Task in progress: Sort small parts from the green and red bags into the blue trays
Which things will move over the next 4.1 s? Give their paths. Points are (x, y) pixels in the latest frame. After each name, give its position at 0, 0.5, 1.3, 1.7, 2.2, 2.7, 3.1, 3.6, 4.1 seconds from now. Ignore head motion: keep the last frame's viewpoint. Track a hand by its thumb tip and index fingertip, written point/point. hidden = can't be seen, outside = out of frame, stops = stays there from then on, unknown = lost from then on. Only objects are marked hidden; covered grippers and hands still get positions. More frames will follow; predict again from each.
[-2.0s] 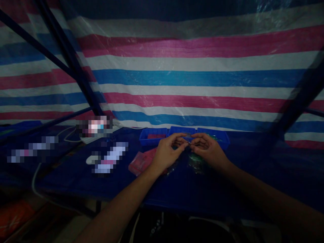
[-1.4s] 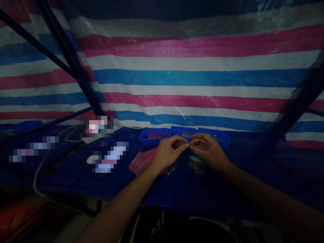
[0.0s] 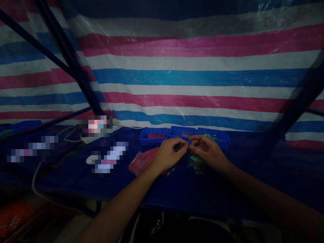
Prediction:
small clear plastic bag: (189, 145) (190, 145) (190, 145) (190, 145) (190, 144) (190, 142) (187, 134) stops
left hand: (187, 147)/(190, 147) (188, 145)/(190, 146) (189, 146)/(190, 147) (189, 146)/(189, 148) (188, 146)/(188, 148) (188, 146)/(189, 147) (187, 147)/(187, 150) (185, 141)/(183, 145) (186, 142)/(186, 146)
right hand: (192, 148)/(190, 140) (192, 145)/(191, 140) (192, 146)/(192, 141) (192, 146)/(191, 141) (192, 144)/(193, 139) (195, 142)/(195, 137) (194, 137)/(191, 133) (183, 173)/(174, 169) (188, 163)/(181, 164)

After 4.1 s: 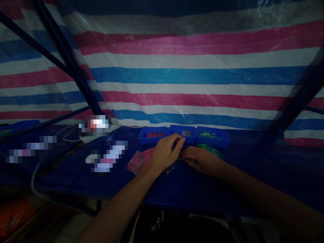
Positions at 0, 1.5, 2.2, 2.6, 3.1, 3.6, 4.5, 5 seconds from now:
small clear plastic bag: (181, 159) (186, 144) (188, 137) (185, 143) (188, 141) (183, 143) (187, 139) (187, 138)
left hand: (185, 141)/(185, 145) (185, 143)/(185, 136) (186, 143)/(189, 138) (186, 143)/(187, 142) (187, 144)/(187, 140) (183, 141)/(185, 140) (186, 141)/(189, 139) (186, 146)/(186, 132)
right hand: (188, 161)/(180, 162) (190, 148)/(190, 142) (192, 142)/(195, 136) (190, 147)/(189, 141) (191, 144)/(192, 141) (188, 152)/(186, 149) (190, 147)/(188, 141) (191, 144)/(191, 135)

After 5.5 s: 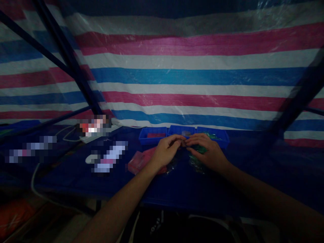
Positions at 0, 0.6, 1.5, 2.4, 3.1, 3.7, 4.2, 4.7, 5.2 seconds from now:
small clear plastic bag: (184, 142) (186, 142) (186, 135) hidden hidden hidden hidden hidden hidden
small clear plastic bag: hidden hidden hidden hidden (184, 151) (188, 150) (187, 146) (185, 143) (188, 148)
left hand: (182, 141)/(187, 140) (185, 148)/(187, 135) (184, 145)/(185, 141) (184, 146)/(186, 142) (183, 148)/(191, 138) (192, 153)/(193, 133) (187, 145)/(188, 138) (182, 139)/(180, 131) (187, 145)/(187, 136)
right hand: (189, 149)/(186, 146) (190, 147)/(189, 141) (190, 148)/(186, 141) (189, 171)/(186, 159) (186, 153)/(186, 152) (189, 146)/(188, 144) (190, 146)/(188, 141) (191, 145)/(191, 141) (191, 146)/(190, 143)

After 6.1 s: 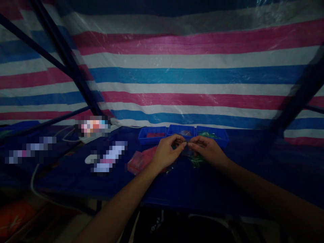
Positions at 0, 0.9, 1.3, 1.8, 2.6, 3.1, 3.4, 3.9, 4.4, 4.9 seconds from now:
small clear plastic bag: (187, 148) (188, 150) (187, 149) (189, 148) (186, 147) (186, 148) (186, 148) (187, 142) (186, 138) (185, 131)
left hand: (186, 144)/(187, 142) (186, 149)/(187, 151) (186, 149)/(187, 151) (189, 147)/(190, 148) (185, 142)/(189, 144) (187, 148)/(185, 143) (186, 148)/(184, 144) (189, 148)/(186, 137) (185, 142)/(186, 138) (176, 140)/(181, 141)
right hand: (189, 145)/(189, 146) (189, 149)/(189, 148) (189, 147)/(189, 147) (192, 143)/(192, 144) (191, 148)/(189, 147) (190, 147)/(189, 142) (189, 148)/(188, 141) (191, 144)/(192, 141) (192, 145)/(190, 142) (193, 140)/(189, 131)

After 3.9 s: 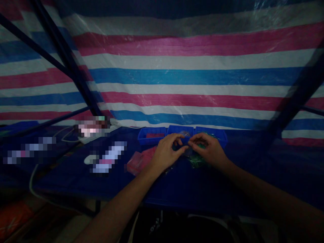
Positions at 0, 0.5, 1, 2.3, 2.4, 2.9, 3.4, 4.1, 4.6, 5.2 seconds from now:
small clear plastic bag: (186, 142) (185, 138) (184, 132) hidden hidden hidden hidden hidden hidden hidden
small clear plastic bag: hidden hidden hidden (184, 156) (185, 155) (186, 148) stops
left hand: (188, 148)/(185, 138) (184, 142)/(185, 139) (175, 140)/(180, 141) (180, 147)/(185, 145) (182, 150)/(186, 142) (186, 153)/(190, 145) (186, 148)/(188, 147) stops
right hand: (190, 144)/(191, 142) (191, 145)/(189, 142) (192, 140)/(188, 132) (189, 159)/(184, 159) (189, 159)/(184, 160) (189, 149)/(189, 144) (189, 147)/(189, 142) stops

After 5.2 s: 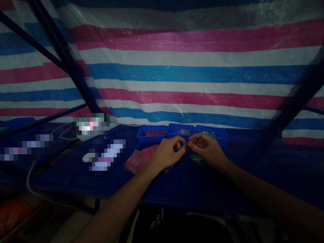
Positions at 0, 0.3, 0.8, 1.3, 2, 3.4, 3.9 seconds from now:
small clear plastic bag: (187, 146) (186, 145) (183, 144) (185, 145) (184, 146) (187, 132) (186, 132)
left hand: (186, 147)/(187, 146) (186, 145)/(188, 143) (182, 144)/(185, 141) (184, 147)/(184, 142) (184, 148)/(182, 145) (182, 142)/(185, 140) (181, 141)/(185, 140)
right hand: (189, 146)/(190, 140) (189, 147)/(189, 141) (188, 151)/(186, 143) (189, 147)/(188, 141) (190, 150)/(187, 144) (195, 140)/(190, 130) (187, 154)/(180, 146)

